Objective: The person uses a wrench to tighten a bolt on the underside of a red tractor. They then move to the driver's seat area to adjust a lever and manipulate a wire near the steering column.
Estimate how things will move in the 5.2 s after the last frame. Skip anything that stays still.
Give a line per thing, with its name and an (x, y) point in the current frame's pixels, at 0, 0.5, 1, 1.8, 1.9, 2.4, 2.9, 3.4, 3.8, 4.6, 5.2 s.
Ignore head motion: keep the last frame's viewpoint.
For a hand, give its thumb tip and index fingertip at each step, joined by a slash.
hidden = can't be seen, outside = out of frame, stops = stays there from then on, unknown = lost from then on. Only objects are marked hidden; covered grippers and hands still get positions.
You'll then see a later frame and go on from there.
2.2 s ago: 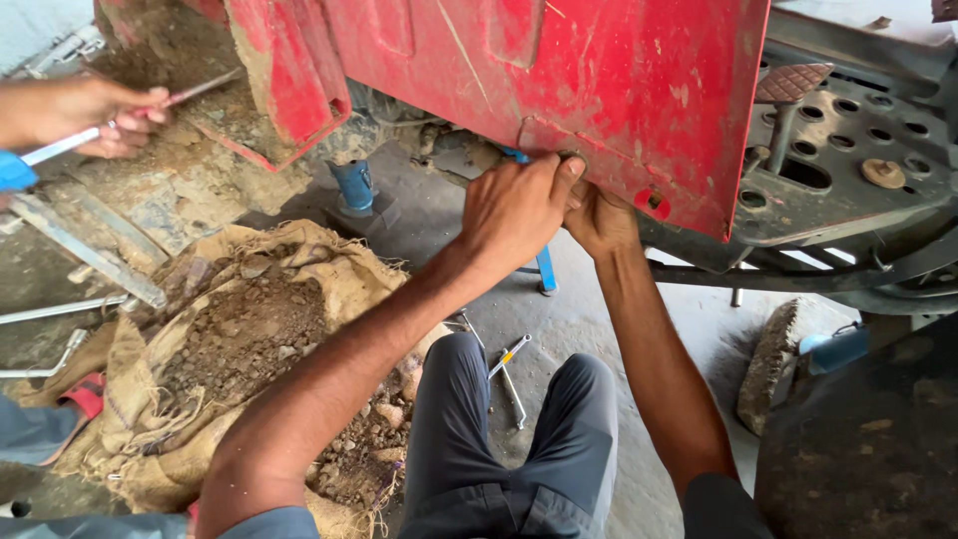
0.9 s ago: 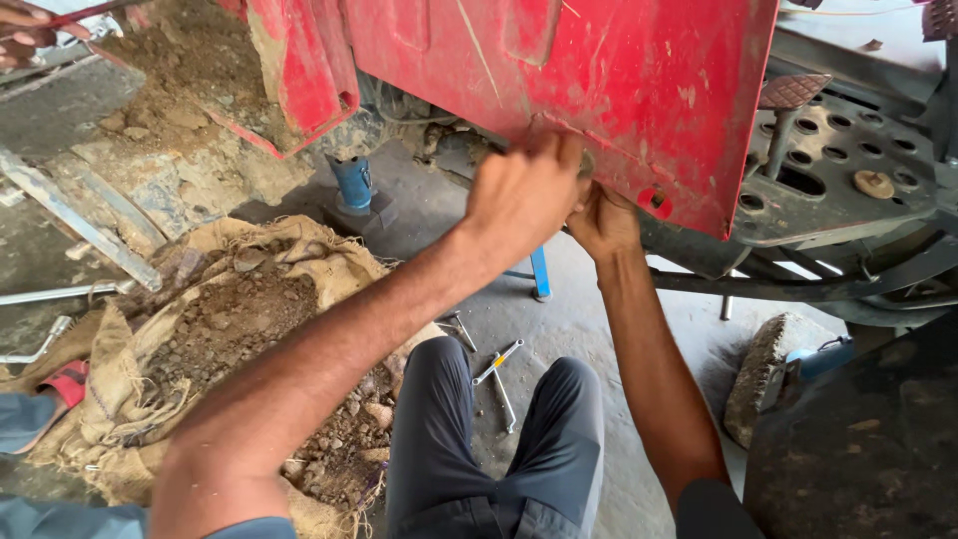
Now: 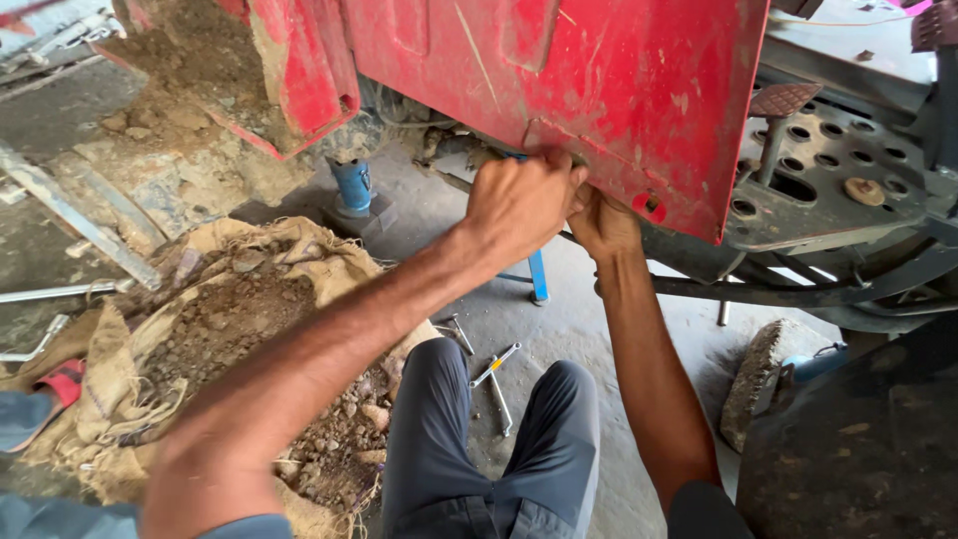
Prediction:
left hand: (584, 176)/(554, 177) (578, 190)/(549, 173) (573, 171)/(552, 170) (567, 183)/(555, 167) (570, 184)/(553, 173) (582, 178)/(557, 182) (577, 185)/(548, 176) (582, 176)/(562, 186) (570, 191)/(543, 176) (560, 194)/(572, 176) (574, 181)/(548, 171)

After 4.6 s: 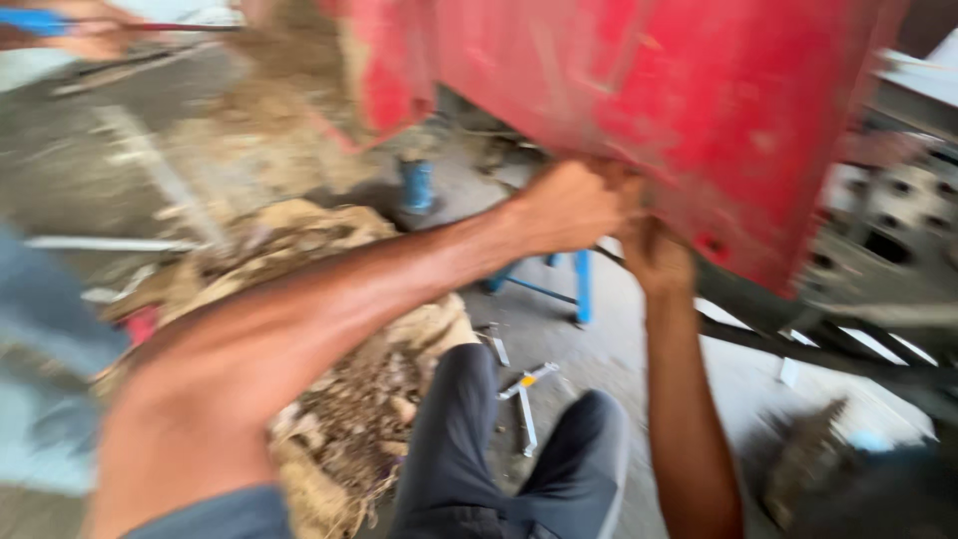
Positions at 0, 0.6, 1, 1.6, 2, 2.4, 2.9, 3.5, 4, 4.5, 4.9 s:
metal bolt with washer: (638, 193) (636, 188) (638, 187) (644, 192) (636, 184) (639, 195) (630, 205) (622, 206) (623, 209) (628, 205) (632, 201)
L-shaped socket wrench: (527, 421) (527, 421) (527, 421) (527, 421) (527, 421) (527, 421) (527, 421) (527, 421) (527, 421) (527, 421) (530, 393)
left hand: (621, 220)/(636, 203) (637, 208)/(611, 195) (641, 201)/(612, 197) (636, 206)/(613, 187) (642, 192)/(620, 197) (638, 210)/(608, 198) (589, 201)/(605, 201) (593, 159)/(618, 203) (595, 170)/(615, 183) (582, 208)/(605, 225) (603, 198)/(617, 233)
right hand: (682, 193)/(661, 171) (668, 188)/(648, 162) (666, 192)/(654, 173) (670, 188)/(653, 178) (665, 189)/(652, 177) (666, 196)/(648, 174) (637, 239)/(616, 264) (643, 214)/(611, 206) (641, 221)/(605, 227) (539, 381)/(543, 380) (512, 396)/(528, 388)

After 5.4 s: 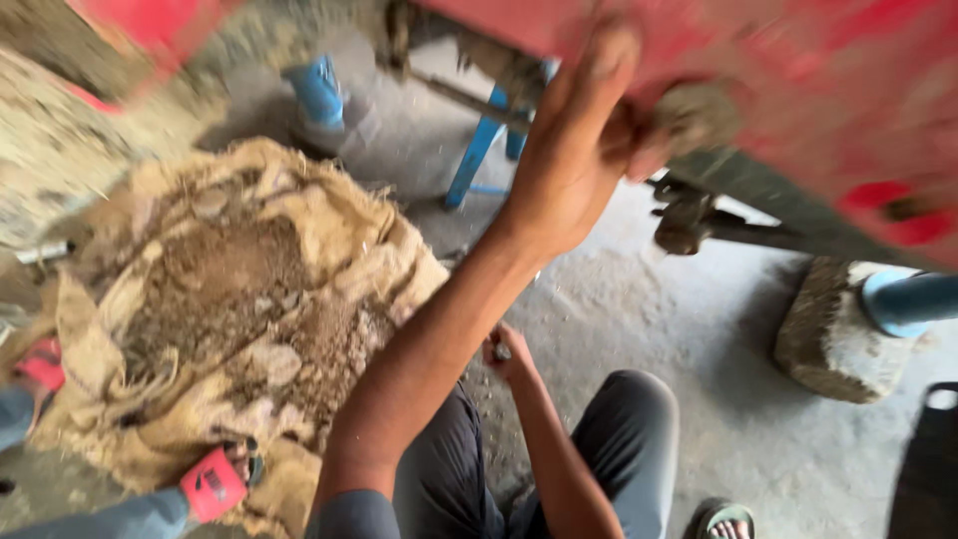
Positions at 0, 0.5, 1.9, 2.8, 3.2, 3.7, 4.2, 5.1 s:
metal bolt with washer: (692, 120) (692, 120) (692, 120) (688, 85) (699, 89) (695, 85) (699, 91) (685, 73)
L-shaped socket wrench: (501, 352) (604, 324) (695, 235) (519, 319) (651, 419) (597, 366) hidden (848, 245)
left hand: (614, 48)/(645, 61) (602, 48)/(625, 56) (607, 48)/(648, 67) (643, 35)/(663, 80) (629, 42)/(671, 69) (635, 48)/(673, 77) (636, 47)/(666, 57) (630, 55)/(658, 66)
right hand: (491, 310)/(482, 325) (590, 307)/(577, 273) (630, 167)/(614, 161) (609, 164)/(598, 130) (622, 165)/(608, 172) (619, 186)/(596, 186) (701, 205)/(724, 181) (659, 109)/(733, 76)

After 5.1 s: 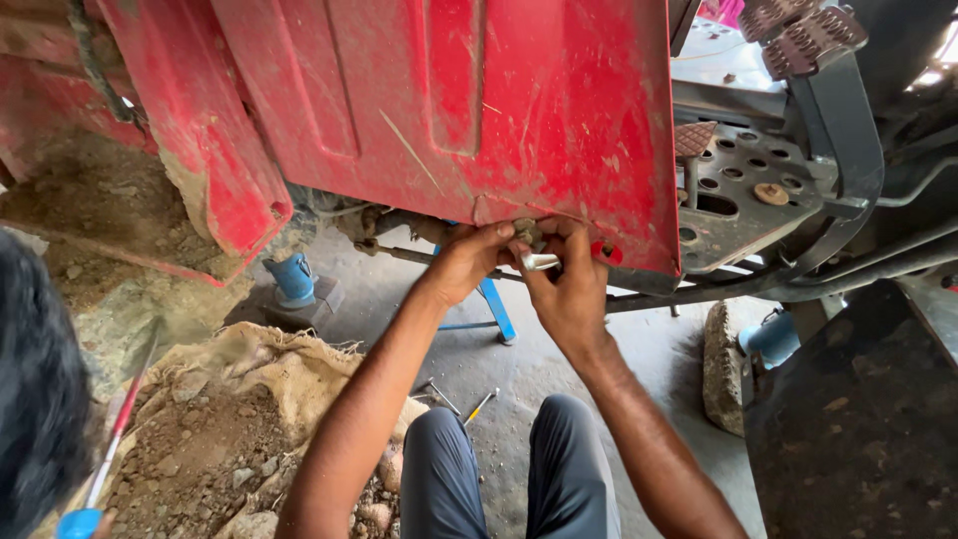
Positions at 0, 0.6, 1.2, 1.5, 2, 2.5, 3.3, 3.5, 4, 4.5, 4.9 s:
metal bolt with washer: (525, 231) (526, 230) (527, 226) (526, 229) (524, 227) (523, 229) (526, 229) (520, 252) (472, 288) (504, 253) (502, 248)
L-shaped socket wrench: (542, 262) (543, 260) (547, 258) (546, 260) (551, 257) (552, 261) (556, 260) (562, 272) (545, 315) (646, 182) (646, 171)
left hand: (503, 227)/(520, 229) (501, 237)/(517, 229) (520, 227)/(531, 217) (504, 232)/(516, 224) (498, 232)/(508, 248) (507, 239)/(512, 254) (512, 223)/(512, 238) (503, 249)/(506, 259) (458, 287)/(469, 290) (500, 248)/(505, 258) (498, 244)/(503, 258)
right hand: (519, 247)/(544, 229) (520, 245)/(538, 226) (521, 242)/(535, 227) (521, 246)/(532, 228) (528, 242)/(541, 222) (530, 245)/(540, 232) (531, 246)/(538, 216) (522, 266)/(532, 235) (549, 310)/(509, 273) (640, 151)/(662, 86) (647, 166)/(645, 113)

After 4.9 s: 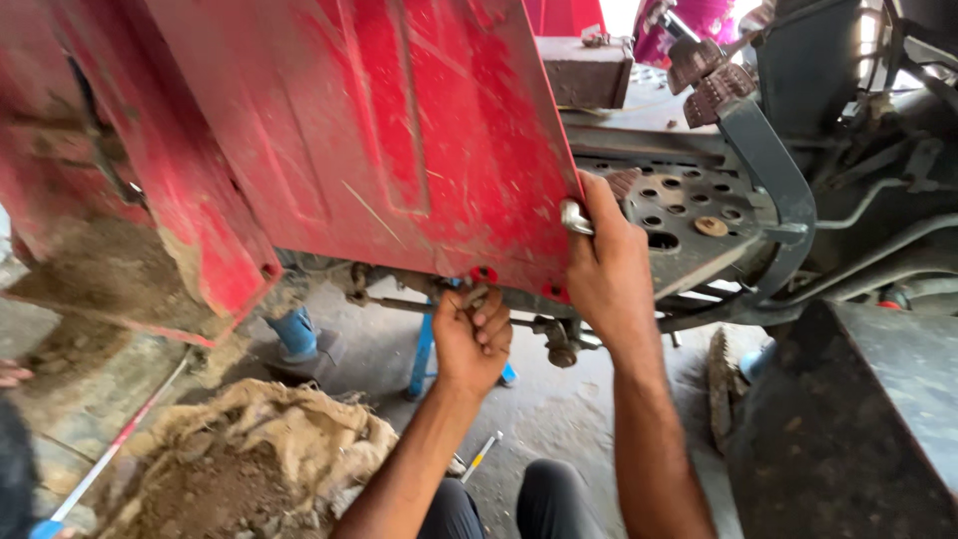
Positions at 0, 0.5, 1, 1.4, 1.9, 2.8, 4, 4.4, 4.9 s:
metal bolt with washer: (474, 295) (472, 330) (500, 463) (708, 422) (784, 252) outside outside outside outside
L-shaped socket wrench: (576, 220) (566, 283) (946, 204) (828, 248) outside outside outside outside outside
left hand: (468, 292)/(472, 305) (453, 316)/(472, 316) (483, 470)/(498, 472) (701, 426)/(706, 423) (818, 221)/(780, 232) outside outside outside outside
right hand: (577, 216)/(567, 171) (583, 296)/(563, 214) (907, 208)/(821, 148) (776, 230)/(735, 237) (835, 254)/(786, 288) outside outside outside outside

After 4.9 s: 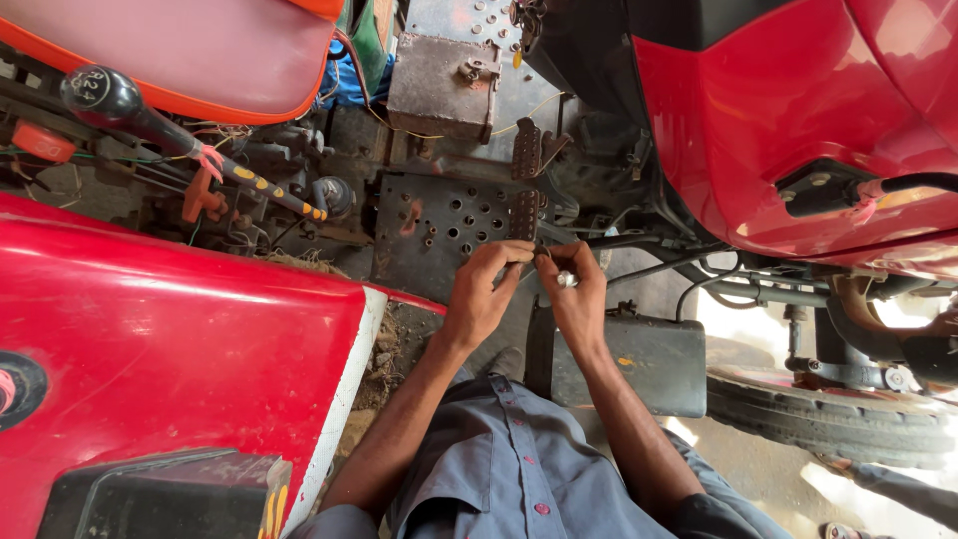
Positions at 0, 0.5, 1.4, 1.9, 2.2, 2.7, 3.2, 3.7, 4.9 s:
metal bolt with washer: (537, 252) (535, 250) (526, 249) (528, 256) (530, 259) (519, 233) hidden hidden hidden
L-shaped socket wrench: (564, 287) (561, 289) (569, 295) (571, 302) (571, 298) (540, 283) (501, 222) (468, 194) hidden
ignition key with tag: (521, 27) (521, 27) (521, 27) (521, 27) (521, 27) (521, 27) (521, 27) (521, 27) (536, 5)
left hand: (523, 265)/(526, 252) (528, 259)/(524, 245) (511, 254)/(512, 237) (510, 260)/(514, 249) (512, 253)/(512, 241) (493, 238)/(500, 199) (436, 193)/(441, 179) (419, 165)/(421, 150) (546, 12)/(550, 25)
right hand: (543, 259)/(549, 258) (541, 258)/(550, 257) (542, 259)/(543, 248) (545, 264)/(542, 256) (545, 262)/(541, 259) (520, 231)/(515, 229) (459, 179)/(465, 188) (447, 180)/(449, 189) (444, 172)/(438, 162)

